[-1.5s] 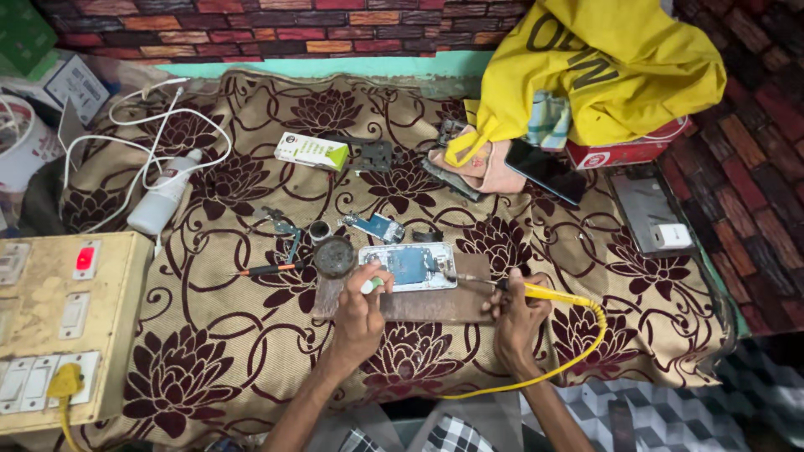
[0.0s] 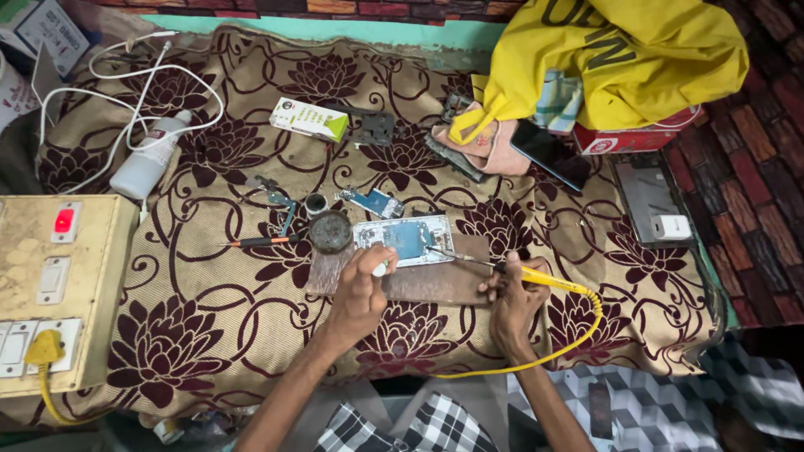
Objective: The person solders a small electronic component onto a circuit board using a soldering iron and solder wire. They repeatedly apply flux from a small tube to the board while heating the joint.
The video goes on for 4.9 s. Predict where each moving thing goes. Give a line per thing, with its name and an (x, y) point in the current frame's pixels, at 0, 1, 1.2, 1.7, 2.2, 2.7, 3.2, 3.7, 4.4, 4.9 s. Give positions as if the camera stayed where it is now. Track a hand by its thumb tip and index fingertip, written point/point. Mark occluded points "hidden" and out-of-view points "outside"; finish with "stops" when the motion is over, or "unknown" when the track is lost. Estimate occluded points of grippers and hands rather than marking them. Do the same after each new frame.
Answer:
yellow soldering iron: (513, 270) (525, 275) (531, 277) (543, 281) (541, 283) (532, 279) (535, 278) (525, 279) (525, 282) (518, 279)
green screwdriver with white cap: (382, 267) (388, 243) (395, 226) (406, 206) (386, 220) (366, 237) (364, 248) (398, 225) (414, 209) (404, 214)
opened white phone with blue interior: (403, 241) (410, 247) (408, 251) (408, 259) (408, 259) (408, 260) (415, 259) (413, 256) (408, 249) (408, 249)
left hand: (379, 272)/(392, 255) (384, 241)/(384, 214) (391, 223)/(386, 193) (400, 196)/(399, 173) (380, 212)/(376, 189) (367, 236)/(349, 200) (366, 251)/(355, 210) (388, 224)/(380, 187) (410, 206)/(403, 174) (402, 218)/(398, 177)
right hand: (513, 255)/(515, 271) (524, 260)/(523, 274) (534, 262)/(526, 274) (555, 267)/(541, 273) (551, 268)/(540, 272) (540, 263)/(532, 272) (537, 262)/(529, 276) (522, 261)/(518, 274) (523, 263)/(523, 279) (519, 261)/(516, 277)

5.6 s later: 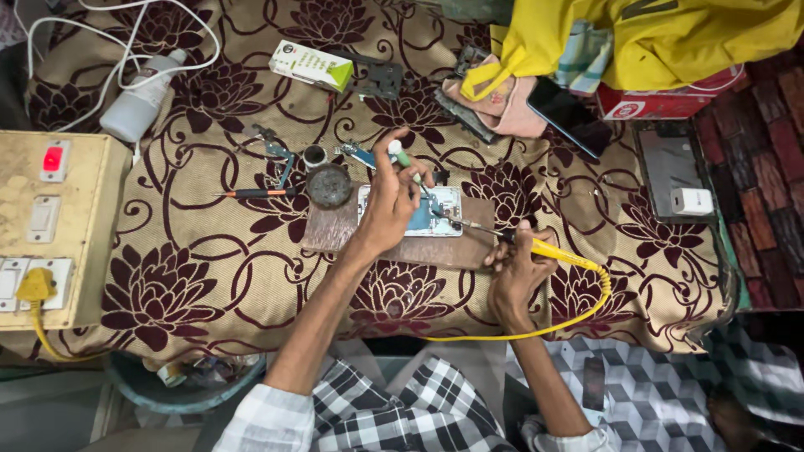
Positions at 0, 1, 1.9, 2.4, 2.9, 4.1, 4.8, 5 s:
green screwdriver with white cap: (408, 167) (427, 176) (429, 175) (426, 174) (428, 176) (425, 172) stops
left hand: (404, 176)/(405, 131) (419, 181)/(430, 148) (421, 181)/(436, 149) (420, 177)/(435, 150) (420, 180)/(435, 148) (419, 174)/(435, 149) (417, 174)/(434, 145) (416, 173)/(430, 143)

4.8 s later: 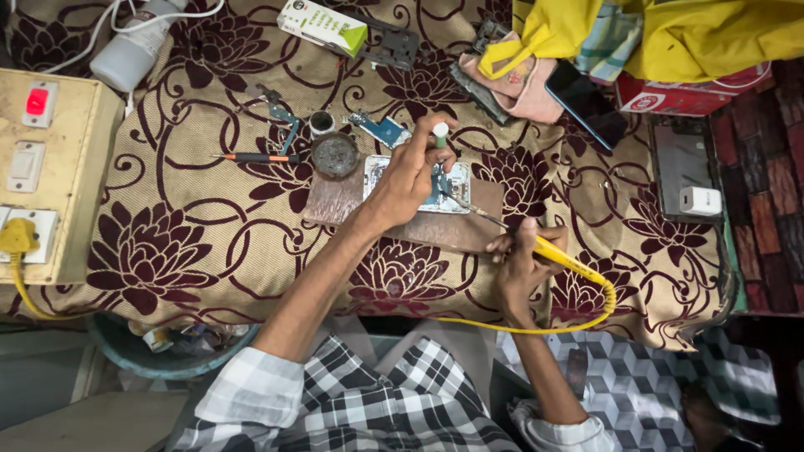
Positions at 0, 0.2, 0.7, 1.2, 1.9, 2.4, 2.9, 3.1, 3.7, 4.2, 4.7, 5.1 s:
yellow soldering iron: (530, 240) (536, 242) (537, 241) (535, 240) (538, 242) (532, 233) (532, 240) (537, 244) (532, 233) (540, 234) (565, 242) (537, 230)
right hand: (534, 220)/(535, 234) (541, 221)/(540, 235) (542, 222)/(539, 236) (538, 222)/(536, 233) (541, 221)/(540, 237) (538, 215)/(533, 230) (534, 218)/(533, 233) (535, 227)/(534, 236) (537, 215)/(535, 230) (547, 219)/(539, 225) (577, 224)/(560, 238) (546, 211)/(531, 225)

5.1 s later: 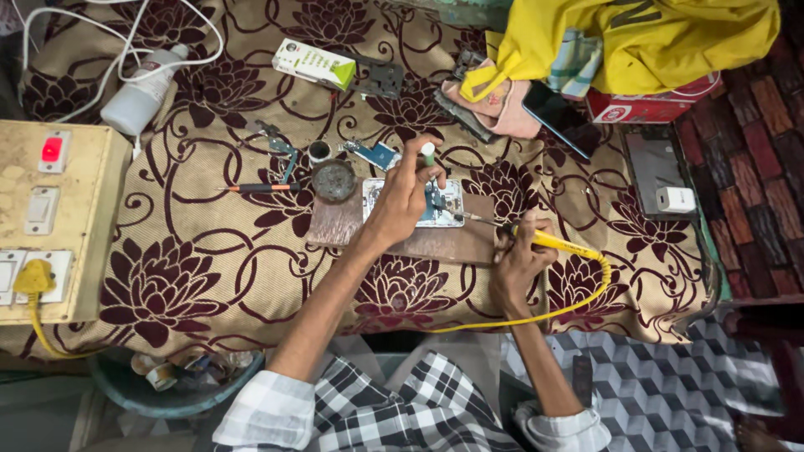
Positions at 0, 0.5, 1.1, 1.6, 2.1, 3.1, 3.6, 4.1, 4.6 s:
yellow soldering iron: (526, 234) (524, 239) (525, 250) (523, 254) (524, 249) (541, 241) (535, 244) (533, 246) (522, 247)
green screwdriver with white cap: (430, 164) (430, 164) (429, 164) (430, 164) (431, 164) (385, 200) (342, 184) (338, 194) (352, 170)
left hand: (427, 168)/(438, 141) (423, 168)/(437, 139) (423, 167)/(437, 139) (425, 166)/(438, 141) (431, 166)/(437, 143) (379, 200)/(384, 177) (298, 177)/(326, 175) (301, 197)/(326, 203) (358, 170)/(370, 171)
right hand: (533, 214)/(520, 230) (523, 222)/(514, 234) (527, 231)/(523, 247) (523, 235)/(519, 250) (527, 231)/(523, 244) (545, 237)/(536, 224) (551, 244)/(530, 230) (547, 244)/(525, 233) (532, 234)/(517, 238)

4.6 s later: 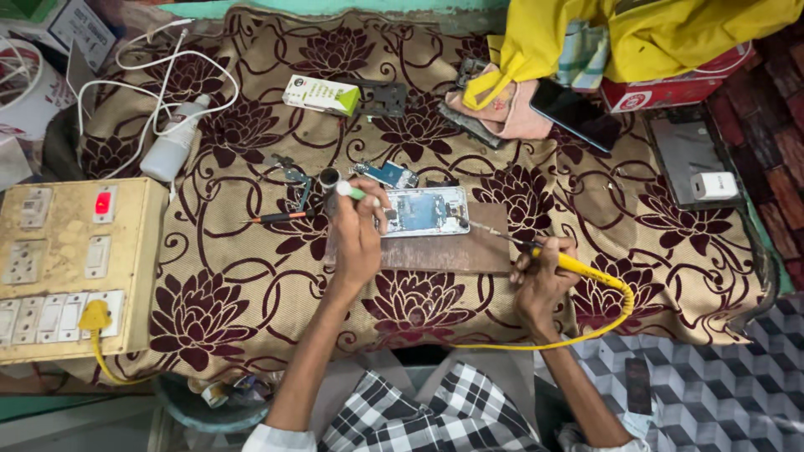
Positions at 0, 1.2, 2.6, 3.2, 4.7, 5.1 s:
green screwdriver with white cap: (359, 195) (376, 224) (377, 221) (369, 215) (364, 218) (373, 225)
left hand: (365, 194)/(377, 194) (374, 222)/(384, 200) (371, 224)/(391, 211) (371, 217)/(382, 218) (363, 217)/(369, 211) (367, 235)/(379, 221)
right hand: (555, 241)/(540, 245) (549, 235)/(538, 239) (548, 237)/(539, 248) (545, 234)/(538, 246) (539, 237)/(535, 249) (547, 235)/(539, 248)

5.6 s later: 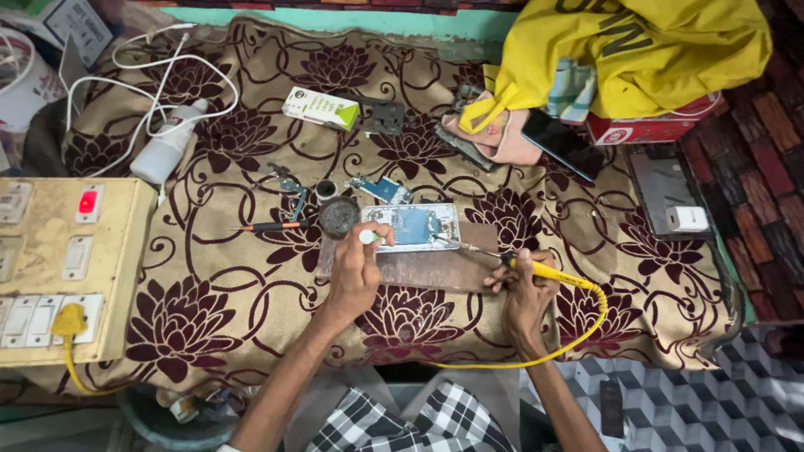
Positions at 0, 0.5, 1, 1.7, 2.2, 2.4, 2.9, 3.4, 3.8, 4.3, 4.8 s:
yellow soldering iron: (524, 265) (524, 264) (527, 265) (523, 260) (522, 261) (521, 262) (522, 261) (523, 267) (526, 269) (535, 260) (532, 251)
green screwdriver with white cap: (376, 239) (376, 239) (369, 235) (367, 233) (369, 234) (369, 236) (371, 233) (363, 230) (356, 233) (358, 238) (363, 235)
left hand: (369, 239)/(386, 231) (369, 237)/(385, 236) (364, 235)/(380, 233) (364, 243)/(378, 233) (366, 234)/(381, 236) (366, 235)/(379, 234) (370, 234)/(380, 231) (362, 230)/(376, 228) (358, 237)/(366, 229) (359, 240)/(370, 235) (366, 239)/(374, 231)
right hand: (526, 252)/(519, 260) (526, 252)/(522, 261) (529, 252)/(522, 261) (525, 254)/(518, 256) (522, 252)/(517, 257) (522, 249)/(521, 262) (524, 250)/(520, 259) (522, 252)/(523, 265) (529, 255)/(527, 265) (544, 251)/(528, 249) (531, 245)/(525, 243)

